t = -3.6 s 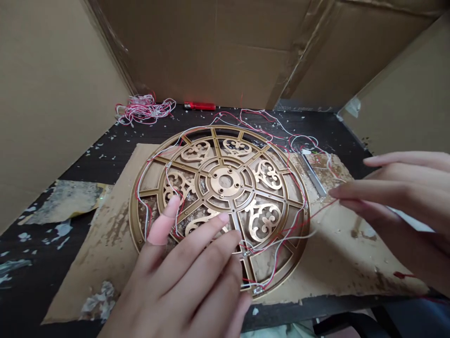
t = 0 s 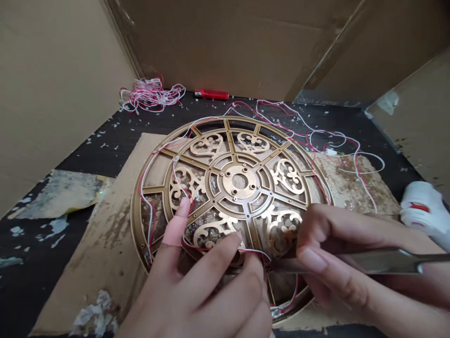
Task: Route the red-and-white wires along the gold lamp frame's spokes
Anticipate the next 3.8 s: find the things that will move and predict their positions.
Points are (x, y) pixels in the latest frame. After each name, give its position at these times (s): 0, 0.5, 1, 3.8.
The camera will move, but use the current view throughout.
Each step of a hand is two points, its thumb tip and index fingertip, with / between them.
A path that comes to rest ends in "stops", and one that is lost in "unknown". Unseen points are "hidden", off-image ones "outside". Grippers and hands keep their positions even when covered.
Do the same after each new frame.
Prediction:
metal tweezers: (366, 262) (359, 271) (352, 280) (352, 279)
left hand: (264, 315)/(266, 288) (244, 293)/(258, 291) (257, 290)/(255, 295) (245, 301)/(248, 294)

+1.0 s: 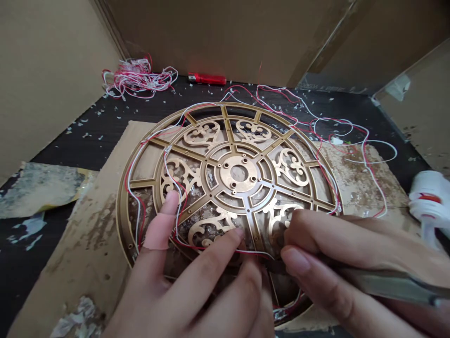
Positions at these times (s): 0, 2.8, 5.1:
metal tweezers: (366, 281) (364, 277) (360, 247)
left hand: (257, 293)/(255, 294) (244, 302)/(248, 291) (249, 295)/(261, 292)
right hand: (274, 248)/(294, 289) (265, 236)/(298, 286) (248, 246)/(319, 292)

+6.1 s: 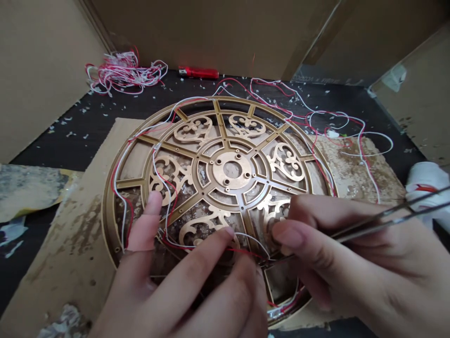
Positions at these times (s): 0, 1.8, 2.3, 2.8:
metal tweezers: (359, 228) (350, 244) stops
right hand: (252, 209)/(298, 275) (270, 230)/(304, 285) (264, 229)/(305, 285) (267, 237)/(304, 293)

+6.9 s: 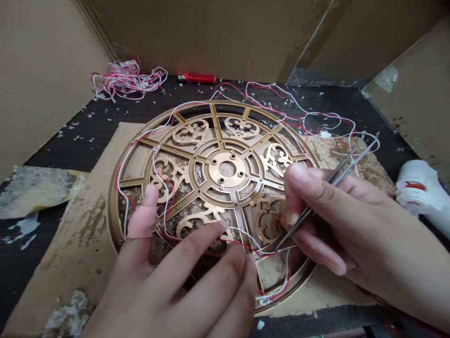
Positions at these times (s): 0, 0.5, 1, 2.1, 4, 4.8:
gold ornate round lamp frame: (225, 182) (225, 182) (225, 182) (225, 181) (220, 198) (221, 198)
metal tweezers: hidden hidden hidden hidden outside (303, 330)
red-and-white lamp wires: (257, 249) (259, 249) (261, 250) (257, 253) (261, 268) (251, 291)

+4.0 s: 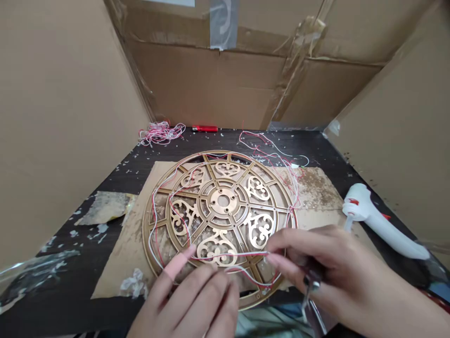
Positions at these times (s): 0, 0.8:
metal tweezers: (311, 293) (280, 300)
red-and-white lamp wires: (250, 254) (245, 278)
left hand: (209, 292)/(234, 290) (262, 312)/(251, 308)
right hand: (251, 279)/(271, 271) (250, 292)/(253, 273)

